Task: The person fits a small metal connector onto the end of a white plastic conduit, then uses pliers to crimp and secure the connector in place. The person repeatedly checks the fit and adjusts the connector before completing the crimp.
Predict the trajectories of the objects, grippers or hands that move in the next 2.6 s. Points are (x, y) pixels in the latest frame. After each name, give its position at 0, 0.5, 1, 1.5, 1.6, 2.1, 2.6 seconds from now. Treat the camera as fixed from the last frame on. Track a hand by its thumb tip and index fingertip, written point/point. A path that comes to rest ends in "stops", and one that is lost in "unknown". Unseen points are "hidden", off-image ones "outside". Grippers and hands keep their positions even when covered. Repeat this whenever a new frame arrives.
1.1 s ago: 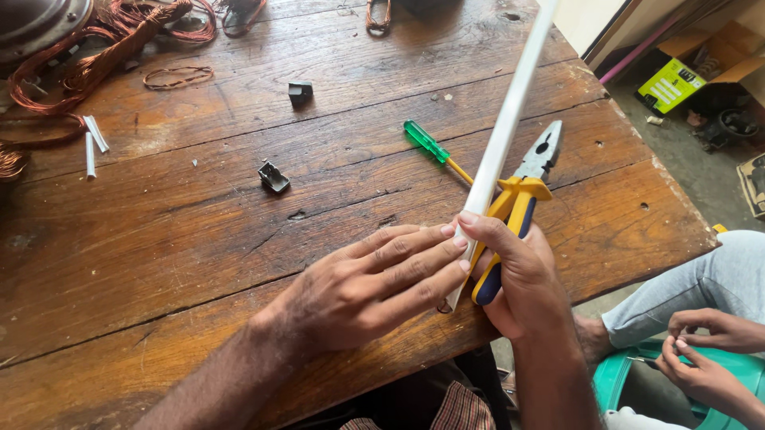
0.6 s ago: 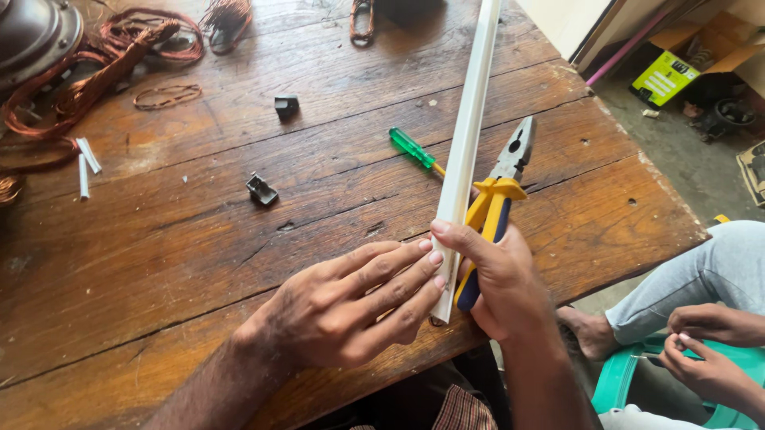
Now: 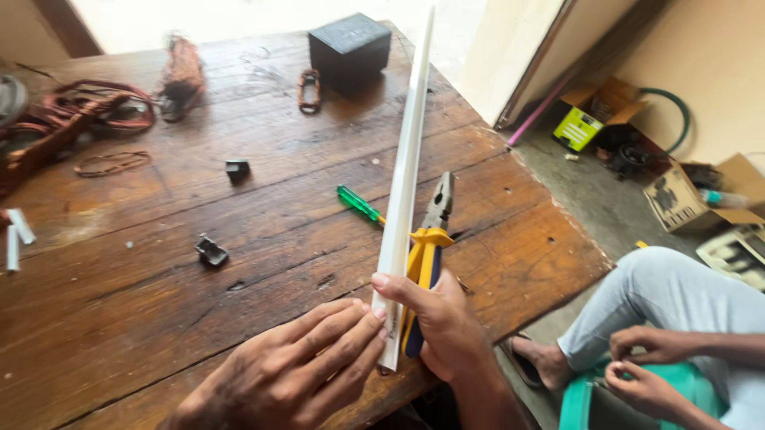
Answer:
long white plastic conduit: (406, 179) (403, 169) (364, 146) (342, 150) (337, 154) (334, 164) (336, 169)
yellow-handled pliers: (430, 248) (435, 245) (443, 250) (408, 290) (407, 311) (441, 317) (436, 329)
left hand: (354, 370)/(375, 330) (381, 364)/(387, 330) (313, 282)/(320, 254) (282, 298)/(299, 268) (283, 296)/(297, 267) (309, 306)/(315, 285) (313, 327)/(319, 293)
right hand: (386, 282)/(384, 271) (390, 279)/(394, 255) (437, 266)/(409, 244) (389, 361)/(388, 275) (397, 364)/(407, 285) (448, 368)/(451, 323) (452, 379)/(448, 335)

